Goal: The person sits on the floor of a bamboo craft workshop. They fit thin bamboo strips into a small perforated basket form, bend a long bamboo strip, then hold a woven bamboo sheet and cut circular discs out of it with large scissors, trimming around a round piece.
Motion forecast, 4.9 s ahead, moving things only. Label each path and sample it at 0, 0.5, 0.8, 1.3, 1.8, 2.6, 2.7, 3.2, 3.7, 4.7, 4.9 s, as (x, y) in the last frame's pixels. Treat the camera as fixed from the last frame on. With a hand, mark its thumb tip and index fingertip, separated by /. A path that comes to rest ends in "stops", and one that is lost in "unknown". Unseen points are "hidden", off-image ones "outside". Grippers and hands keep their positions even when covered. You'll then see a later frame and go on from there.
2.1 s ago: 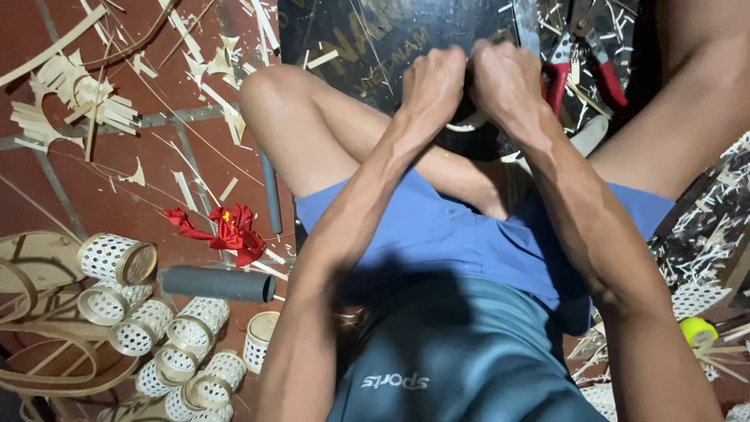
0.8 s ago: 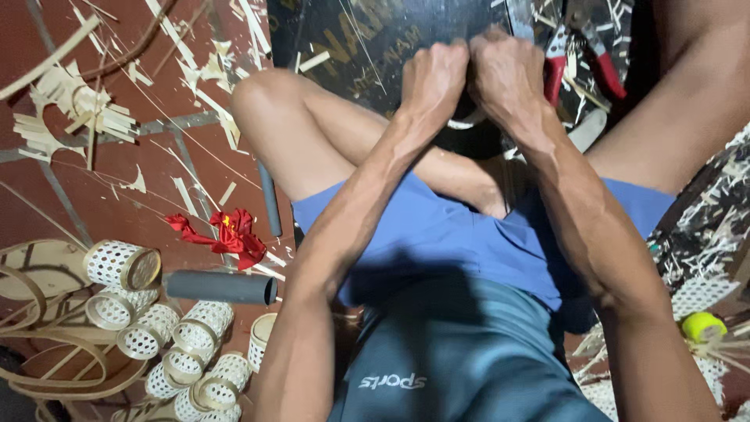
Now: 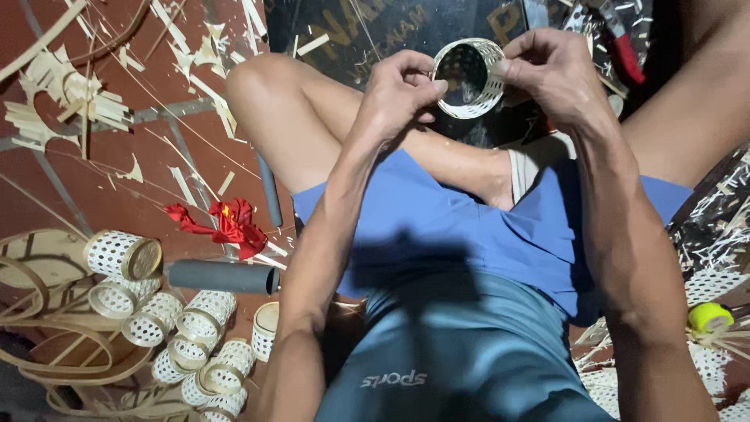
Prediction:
small perforated bamboo basket form: (469, 79) (464, 83) (465, 101) (462, 87) (465, 86) (467, 96) (468, 96) (463, 98) (464, 93) (468, 90) (470, 89)
left hand: (439, 81)/(430, 67) (424, 59)/(412, 36) (448, 73)/(451, 50) (432, 64)/(436, 56) (444, 60)/(439, 60) (455, 64)/(453, 53) (455, 66)/(453, 51) (435, 106)/(431, 83) (437, 113)/(424, 78) (453, 63)/(454, 59) (452, 62)/(451, 62)
right hand: (498, 62)/(504, 58) (491, 108)/(501, 115) (470, 72)/(486, 42) (481, 64)/(483, 45) (482, 57)/(492, 60) (476, 67)/(477, 56) (478, 68)/(484, 46) (489, 99)/(498, 93) (482, 110)/(494, 82) (473, 58)/(478, 52) (484, 68)/(492, 52)

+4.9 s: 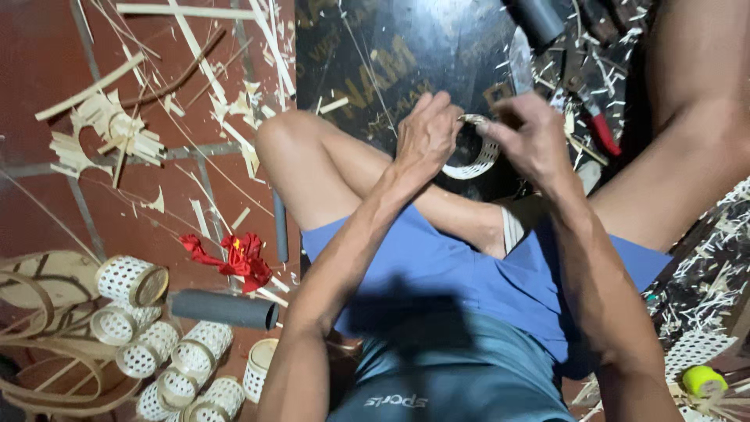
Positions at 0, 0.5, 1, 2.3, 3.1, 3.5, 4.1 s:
dark metal pliers: (598, 18) (598, 18) (598, 18) (572, 13) (505, 82) (503, 117) (498, 124)
long thin bamboo strip: hidden hidden hidden (430, 44) (442, 57) (449, 83) (458, 85)
left hand: (456, 121)/(455, 120) (454, 141)/(449, 124) (391, 139)/(395, 136) (428, 51)/(444, 41) (462, 58)/(469, 47) (461, 92)/(454, 89) (462, 97)/(455, 96)
right hand: (483, 127)/(490, 114) (489, 136)/(493, 128) outside (576, 10)/outside (524, 125)/(523, 98) (512, 168)/(509, 159) (507, 168)/(507, 150)

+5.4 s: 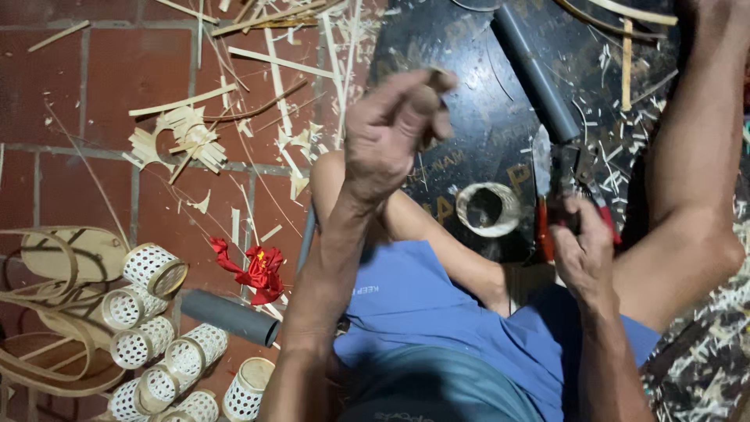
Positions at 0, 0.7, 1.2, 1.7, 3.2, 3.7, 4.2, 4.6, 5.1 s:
dark metal pliers: (567, 188) (553, 189) (553, 201) (537, 210) (644, 118) stops
red-handled pruning shears: (592, 199) (592, 199) (592, 199) (592, 199) (582, 205) (591, 210) (609, 188) (627, 169) (627, 169)
knife with orange-red handle: (543, 193) (543, 193) (543, 193) (543, 193) (543, 193) (543, 193) (543, 193) (563, 176) (586, 195)
long thin bamboo strip: (431, 84) (503, 159) (505, 173) (495, 178) (493, 178) (509, 179) (495, 177) (494, 182) (504, 224)
left hand: (416, 104)/(436, 83) (516, 172)/(522, 157) (512, 183)/(517, 174) (497, 182)/(498, 180) (504, 187)/(510, 179) (513, 185)/(516, 174) (498, 187)/(502, 175) (489, 189)/(501, 170) (493, 226)/(512, 211)
right hand: (559, 219)/(559, 206) (555, 220)/(565, 213) (546, 241)/(548, 228) (528, 251)/(528, 237) (569, 229)/(592, 198) (545, 241)/(565, 193) (576, 215)/(596, 184) (533, 203)/(560, 188) (571, 244)/(562, 223)

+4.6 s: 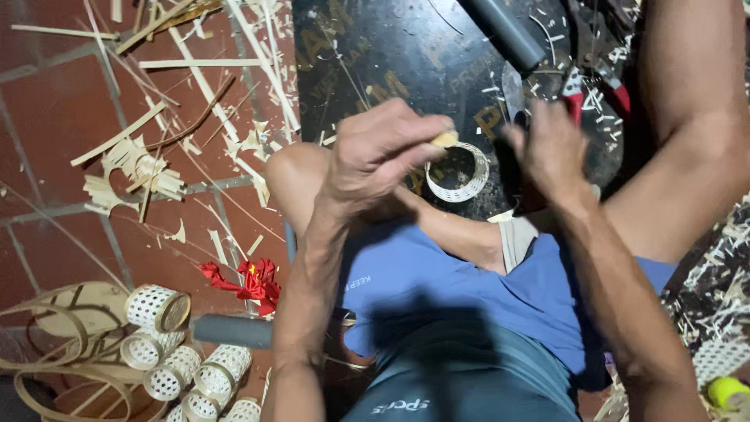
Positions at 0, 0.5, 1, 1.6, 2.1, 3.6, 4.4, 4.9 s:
knife with orange-red handle: (516, 111) (405, 228) (486, 308) (519, 309) (565, 317) (546, 271) (524, 77) (490, 78)
long thin bamboo strip: (441, 140) (450, 191) (473, 227) (485, 257) (502, 253) (608, 264) (502, 43) (442, 53)
thin split bamboo strip: hidden hidden hidden hidden hidden (652, 305) (505, 58) (440, 67)
left hand: (437, 148)/(444, 124) (446, 192)/(462, 171) (467, 228)/(486, 205) (480, 263)/(497, 247) (496, 260)/(497, 216) (491, 226)/(503, 203) (522, 3)/(517, 3) (441, 44)/(444, 57)
right hand: (511, 133)/(537, 109) (547, 178)/(535, 156) (553, 272)/(505, 231) (566, 310)/(516, 248) (585, 326)/(545, 251) (556, 266)/(509, 208) (537, 103)/(530, 63) (509, 98)/(509, 73)

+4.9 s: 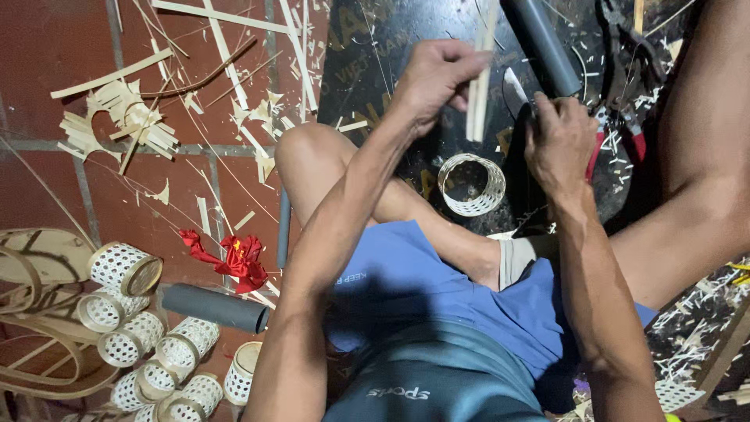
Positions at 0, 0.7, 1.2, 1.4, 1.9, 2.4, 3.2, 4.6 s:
knife with orange-red handle: (524, 105) (522, 117) (538, 171) stops
long thin bamboo strip: (484, 70) (429, 81) (429, 81) (429, 81) (426, 62) (444, 92) (506, 160) (502, 249)
thin split bamboo strip: (473, 82) (416, 74) (476, 127) (473, 170) (353, 91) (413, 122) stops
left hand: (483, 60)/(481, 74) (420, 53)/(422, 58) (462, 115)/(474, 112) (403, 118)/(412, 109) (318, 25)/(324, 23) outside (396, 152)/(404, 134) (415, 217)/(436, 212)
right hand: (530, 125)/(536, 101) (525, 125)/(527, 117) (511, 176)/(517, 169) (594, 195)/(583, 186) (440, 95)/(455, 93) (502, 156)/(502, 152) (667, 186)/(645, 184) (599, 269)/(583, 270)

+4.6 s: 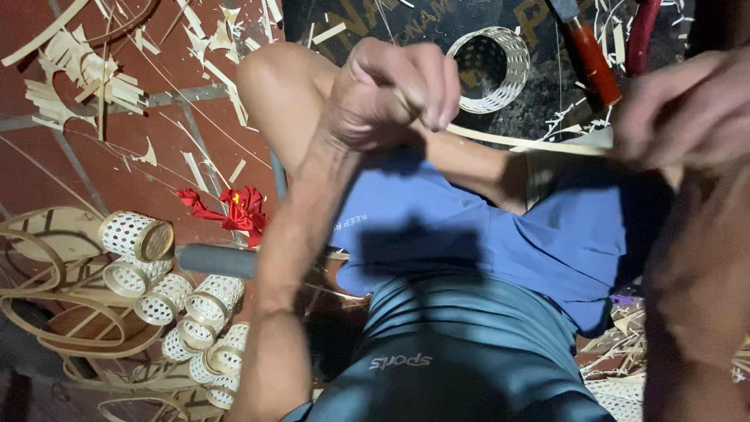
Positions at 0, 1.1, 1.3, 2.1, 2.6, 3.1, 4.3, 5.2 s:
small perforated bamboo basket form: (489, 70) (488, 75) (488, 78) (478, 82) (470, 83) (471, 78) (466, 87) (467, 84)
long thin bamboo strip: (527, 144) (491, 40) (492, 41) (484, 48) (477, 55) (474, 45) stops
left hand: (405, 118)/(433, 107) (462, 123)/(465, 116) (466, 118)/(463, 114) (461, 104)/(459, 102) (459, 130)/(456, 125) (459, 111)/(450, 113) (447, 129)/(458, 122) (444, 131)/(455, 124)
right hand: (667, 158)/(642, 164) (510, 140)/(512, 131) (510, 141)/(514, 134) (510, 148)/(502, 136) (501, 159)/(499, 150) (497, 157)/(497, 145) (492, 150)/(488, 137) (483, 147)/(479, 133)

